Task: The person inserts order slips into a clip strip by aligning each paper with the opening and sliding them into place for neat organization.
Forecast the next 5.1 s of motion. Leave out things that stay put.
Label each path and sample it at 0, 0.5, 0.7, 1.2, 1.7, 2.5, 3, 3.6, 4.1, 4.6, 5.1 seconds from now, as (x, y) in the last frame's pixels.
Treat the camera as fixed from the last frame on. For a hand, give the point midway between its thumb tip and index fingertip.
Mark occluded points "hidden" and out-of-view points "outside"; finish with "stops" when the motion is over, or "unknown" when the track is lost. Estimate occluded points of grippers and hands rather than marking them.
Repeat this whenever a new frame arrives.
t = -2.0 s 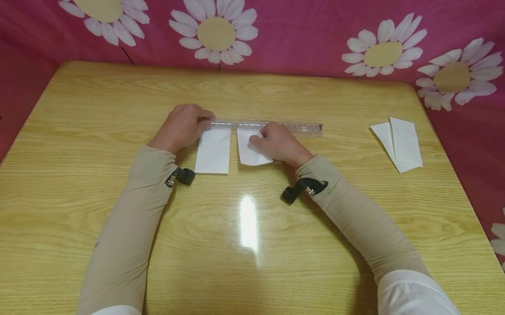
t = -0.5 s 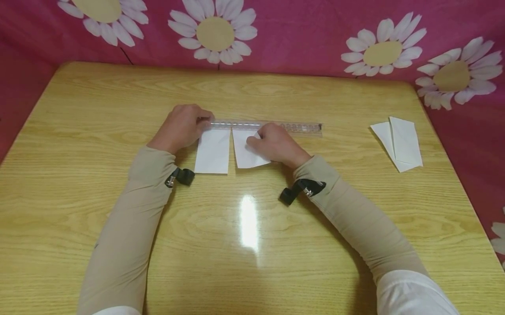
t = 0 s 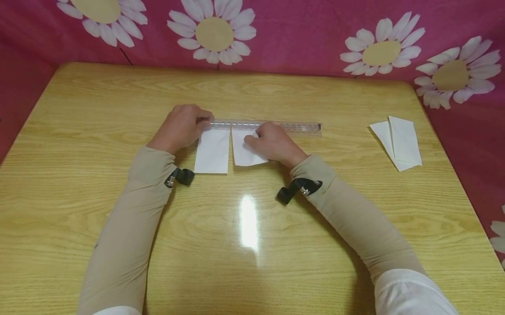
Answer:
right hand: (257, 144) (256, 144) (255, 144) (253, 147) (263, 150) (324, 128) (354, 118) (378, 115) (393, 121) (401, 132) (405, 143)

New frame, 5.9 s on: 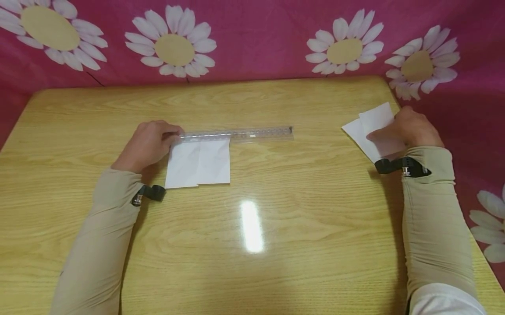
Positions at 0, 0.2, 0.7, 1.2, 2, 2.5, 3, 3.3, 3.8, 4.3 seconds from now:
white paper order slip: (380, 129) (382, 129) (377, 117) (368, 108) (345, 116) (335, 122) (333, 127) (329, 129) (324, 134) (321, 137)
right hand: (378, 136) (378, 135) (376, 118) (370, 108) (343, 111) (333, 115) (329, 119) (325, 122) (320, 128) (317, 133)

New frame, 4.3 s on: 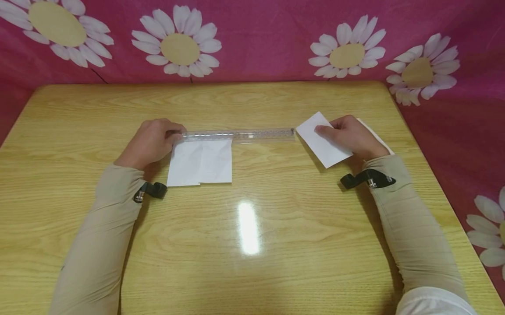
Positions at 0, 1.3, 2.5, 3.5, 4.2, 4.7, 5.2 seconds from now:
white paper order slip: (324, 139) (320, 145) (321, 144) (313, 150) stops
right hand: (319, 135) (315, 140) (316, 140) (308, 148) (311, 148) (313, 145) (311, 143)

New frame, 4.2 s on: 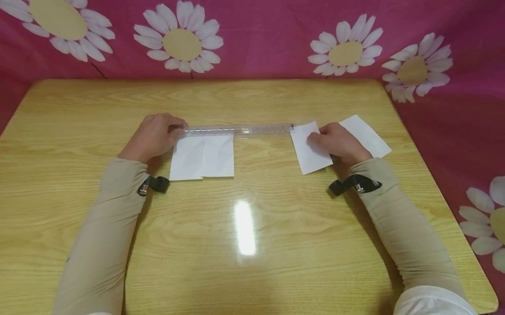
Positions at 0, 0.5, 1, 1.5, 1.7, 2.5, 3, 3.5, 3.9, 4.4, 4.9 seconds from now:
white paper order slip: (311, 148) (312, 147) (311, 147) (307, 146) (306, 146) (302, 147) (299, 148) (296, 148) (294, 148) stops
right hand: (310, 144) (313, 141) (311, 139) (307, 142) (305, 143) (303, 142) (301, 144) (299, 146) (296, 146) stops

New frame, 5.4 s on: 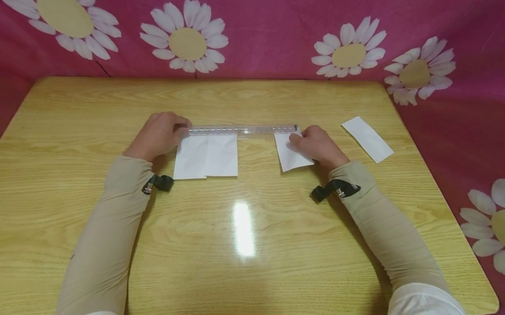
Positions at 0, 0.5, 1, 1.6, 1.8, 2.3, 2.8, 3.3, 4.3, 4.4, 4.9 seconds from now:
white paper order slip: (293, 148) (291, 147) (292, 147) (289, 147) (289, 147) (287, 147) (285, 147) (284, 146) stops
right hand: (296, 145) (295, 147) (294, 147) (292, 146) (291, 146) (290, 147) (290, 146) (290, 145) (286, 146) stops

